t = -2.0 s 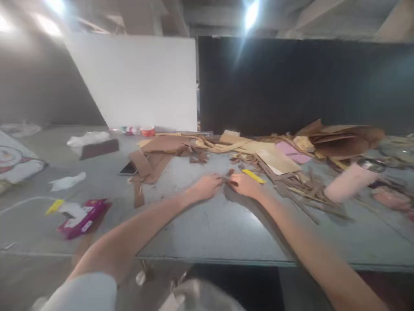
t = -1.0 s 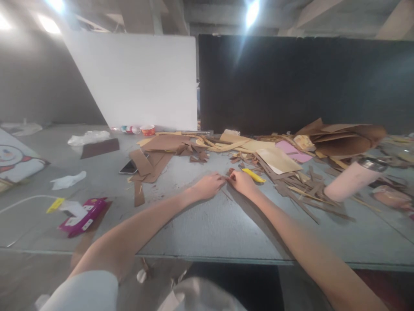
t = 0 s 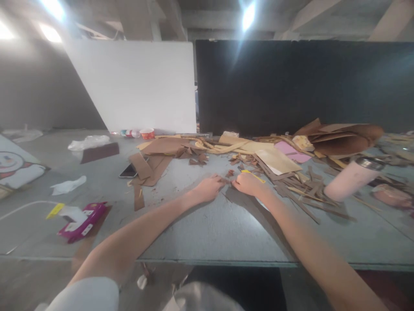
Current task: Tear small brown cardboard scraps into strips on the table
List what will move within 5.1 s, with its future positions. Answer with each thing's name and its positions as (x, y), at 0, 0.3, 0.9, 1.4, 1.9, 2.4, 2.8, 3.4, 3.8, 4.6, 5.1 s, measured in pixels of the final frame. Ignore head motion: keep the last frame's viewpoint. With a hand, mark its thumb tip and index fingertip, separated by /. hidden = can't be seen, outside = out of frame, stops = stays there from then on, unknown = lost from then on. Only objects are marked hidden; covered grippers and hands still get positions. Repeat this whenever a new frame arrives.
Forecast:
right hand: (233, 181)/(237, 188) (230, 185)/(236, 193) (232, 172)/(232, 179) (229, 176)/(231, 182) (227, 182)/(230, 182) (230, 183)/(230, 186) (230, 183)/(232, 188) (231, 186)/(234, 190) (229, 185)/(232, 189) (230, 184)/(231, 186) (232, 185)/(234, 190)

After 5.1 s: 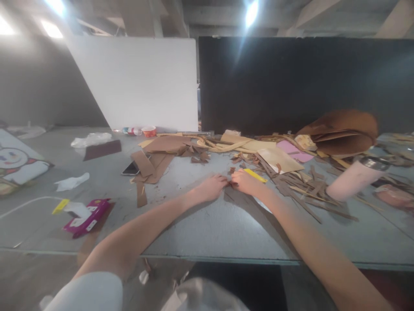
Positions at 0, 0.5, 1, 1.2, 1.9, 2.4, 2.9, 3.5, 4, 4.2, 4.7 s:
small brown cardboard strip: (229, 181) (229, 183) (229, 182) (227, 181) (225, 180) (223, 176) stops
left hand: (220, 188)/(227, 188) (222, 189)/(227, 189) (222, 187)/(227, 188) (221, 186)/(227, 188) (222, 182)/(227, 183) (225, 178)/(223, 182) stops
right hand: (233, 183)/(236, 188) (234, 185)/(237, 191) (231, 186)/(234, 189) (229, 187)/(231, 188) (229, 180)/(229, 183) (228, 178)/(227, 182) (226, 179)/(226, 182) (227, 180)/(231, 183) (227, 180)/(234, 183) (226, 180)/(233, 183) (225, 179)/(230, 184)

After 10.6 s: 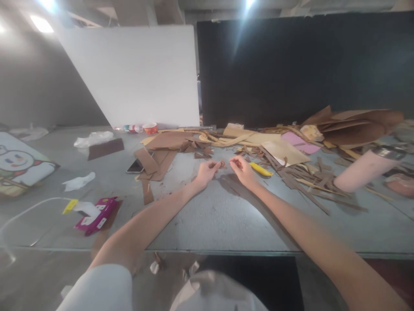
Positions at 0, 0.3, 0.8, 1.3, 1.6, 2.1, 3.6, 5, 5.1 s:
left hand: (222, 163)/(220, 167) (224, 164)/(222, 169) (225, 165)/(223, 170) (224, 165)/(223, 169) (224, 165)/(223, 169) (221, 162)/(221, 165) (225, 166)/(224, 167) (228, 169)/(225, 175) (229, 168)/(225, 175)
right hand: (231, 163)/(230, 163) (226, 167)/(226, 167) (227, 166)/(227, 169) (226, 166)/(225, 168) (227, 165)/(225, 169) (225, 167)/(221, 166) (225, 166)/(229, 175) stops

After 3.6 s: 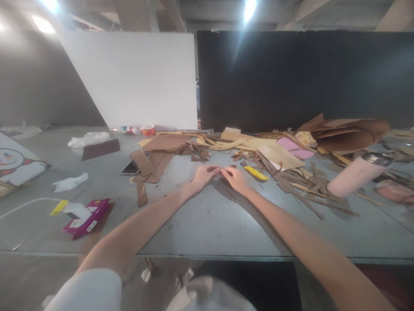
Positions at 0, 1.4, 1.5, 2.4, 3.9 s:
right hand: (222, 170)/(225, 178) (224, 168)/(228, 176) (224, 168)/(227, 176) (232, 166)/(233, 171) (226, 168)/(228, 177)

